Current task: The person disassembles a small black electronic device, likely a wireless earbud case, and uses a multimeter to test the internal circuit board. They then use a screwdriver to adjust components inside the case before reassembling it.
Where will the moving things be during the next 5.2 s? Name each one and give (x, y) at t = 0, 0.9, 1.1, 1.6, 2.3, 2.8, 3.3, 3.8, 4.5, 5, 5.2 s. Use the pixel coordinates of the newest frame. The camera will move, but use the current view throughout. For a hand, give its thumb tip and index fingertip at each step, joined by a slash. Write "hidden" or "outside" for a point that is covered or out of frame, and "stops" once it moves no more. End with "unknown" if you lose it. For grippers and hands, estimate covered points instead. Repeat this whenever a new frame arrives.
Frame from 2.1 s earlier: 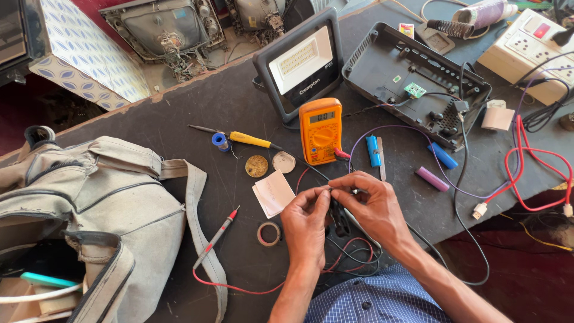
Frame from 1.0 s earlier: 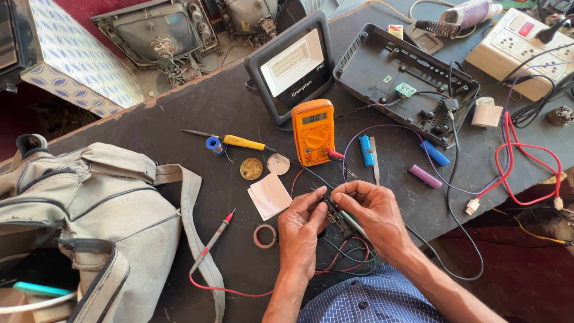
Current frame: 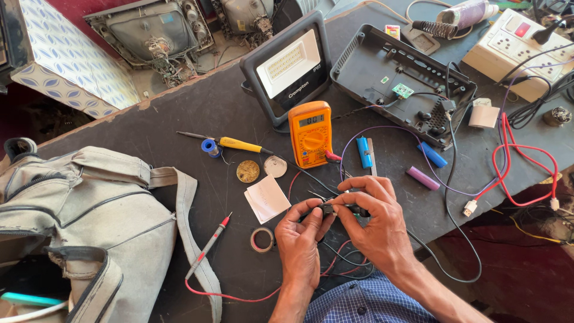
left hand: (319, 209)/(320, 203) (319, 209)/(319, 204) (319, 209)/(319, 203) (319, 208)/(320, 202) (320, 207)/(321, 202) (318, 207)/(319, 203) (319, 208)/(319, 203) (321, 207)/(320, 202) (322, 207)/(320, 203) (318, 213)/(318, 209) (322, 221)/(319, 214)
right hand: (336, 208)/(336, 201) (335, 211)/(333, 202) (335, 210)/(333, 201) (334, 211)/(332, 201) (333, 209)/(332, 201) (332, 210)/(331, 201) (333, 210)/(332, 201) (333, 211)/(335, 204) (333, 211)/(336, 201) (354, 193)/(351, 188) (347, 202)/(343, 195)

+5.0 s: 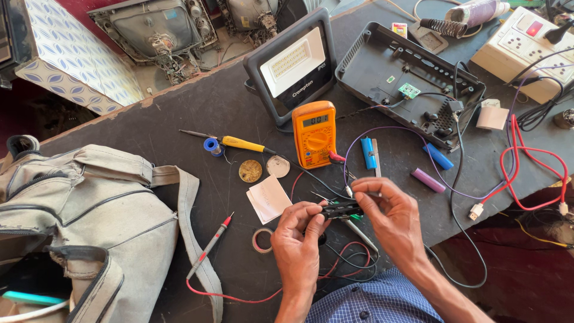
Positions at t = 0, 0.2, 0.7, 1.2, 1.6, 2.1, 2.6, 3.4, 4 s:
black earbud case body with circuit board: (341, 210) (335, 212) (332, 216) (329, 218) (331, 221) (336, 221) (333, 225) (330, 220) (322, 214)
left hand: (321, 215)/(321, 210) (325, 223)/(322, 215) (329, 229)/(319, 211) (327, 223)/(321, 206) (331, 224)/(324, 206) (334, 223)/(329, 208) (313, 215)/(315, 207) (312, 214)/(305, 204) (338, 226)/(335, 217)
right hand: (357, 195)/(354, 190) (351, 204)/(346, 197) (342, 216)/(339, 208) (342, 230)/(334, 221) (340, 231)/(338, 230) (340, 226)/(343, 231) (357, 202)/(353, 207) (354, 211)/(345, 217) (352, 210)/(336, 213)

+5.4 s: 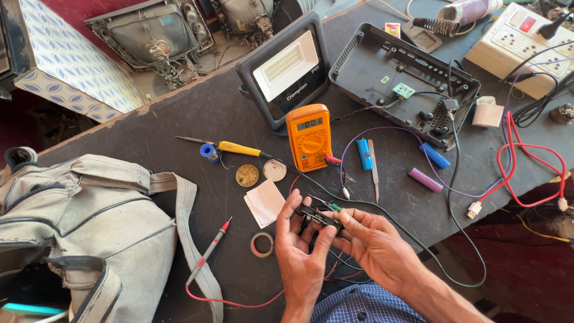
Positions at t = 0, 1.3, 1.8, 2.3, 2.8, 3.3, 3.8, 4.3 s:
black earbud case body with circuit board: (318, 218) (328, 223) stops
left hand: (331, 228)/(298, 195) (341, 239)/(319, 204) (343, 240)/(323, 204) stops
right hand: (348, 212)/(333, 215) (345, 214)/(351, 199) (340, 218)/(352, 197) (339, 219)/(350, 200) (338, 218)/(350, 198) (339, 218)/(350, 199) (338, 218)/(356, 198) (339, 218)/(361, 199)

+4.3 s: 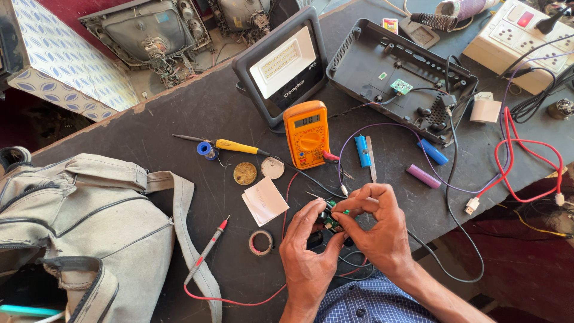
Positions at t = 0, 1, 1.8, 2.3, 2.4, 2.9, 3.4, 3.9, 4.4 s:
black earbud case body with circuit board: (331, 223) (331, 223) (328, 222) (328, 225) (329, 225) (332, 225) (332, 227) (334, 223) (318, 233)
left hand: (345, 234)/(323, 201) (348, 236)/(323, 202) (345, 234)/(322, 203) (342, 235)/(320, 206) (343, 235)/(321, 206) (348, 236)/(324, 207) (341, 234)/(316, 207) (331, 232)/(306, 216) (300, 236)/(305, 235)
right hand: (338, 215)/(360, 196) (337, 214)/(352, 187) (336, 214)/(359, 198) (333, 216)/(351, 194) (333, 216)/(352, 192) (336, 216)/(353, 195) (357, 200)/(361, 187) (351, 226)/(344, 212) (339, 225)/(326, 215)

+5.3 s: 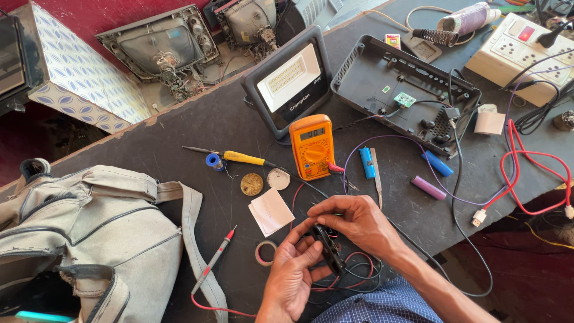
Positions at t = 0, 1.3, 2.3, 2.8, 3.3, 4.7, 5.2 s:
black earbud case body with circuit board: (327, 248) (313, 241) (305, 232) (300, 232) (303, 231) (333, 240) (332, 241)
black oval earbud case lid: hidden hidden hidden hidden (358, 249) (332, 219) (332, 221)
left hand: (319, 242)/(317, 219) (301, 240)/(294, 224) (293, 230)/(287, 215) (289, 230)/(280, 215) (293, 229)/(284, 215) (325, 236)/(315, 225) (324, 237)/(316, 218)
right hand: (321, 219)/(311, 212) (348, 249)/(336, 237) (343, 237)/(343, 229) (325, 271)/(328, 262) (380, 269)/(381, 260) (354, 222)/(350, 212) (352, 225)/(346, 215)

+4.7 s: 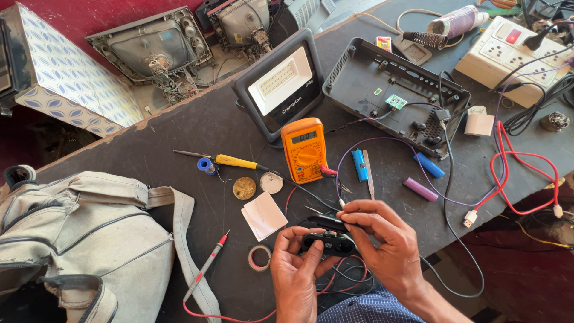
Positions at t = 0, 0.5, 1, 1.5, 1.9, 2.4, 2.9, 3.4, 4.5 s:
left hand: (319, 240)/(309, 229) (318, 241)/(310, 221) (318, 241)/(311, 220) (317, 240)/(312, 222) (318, 239)/(314, 222) (317, 236)/(314, 225) (318, 236)/(316, 226) (320, 238)/(321, 228) (324, 237)/(323, 231)

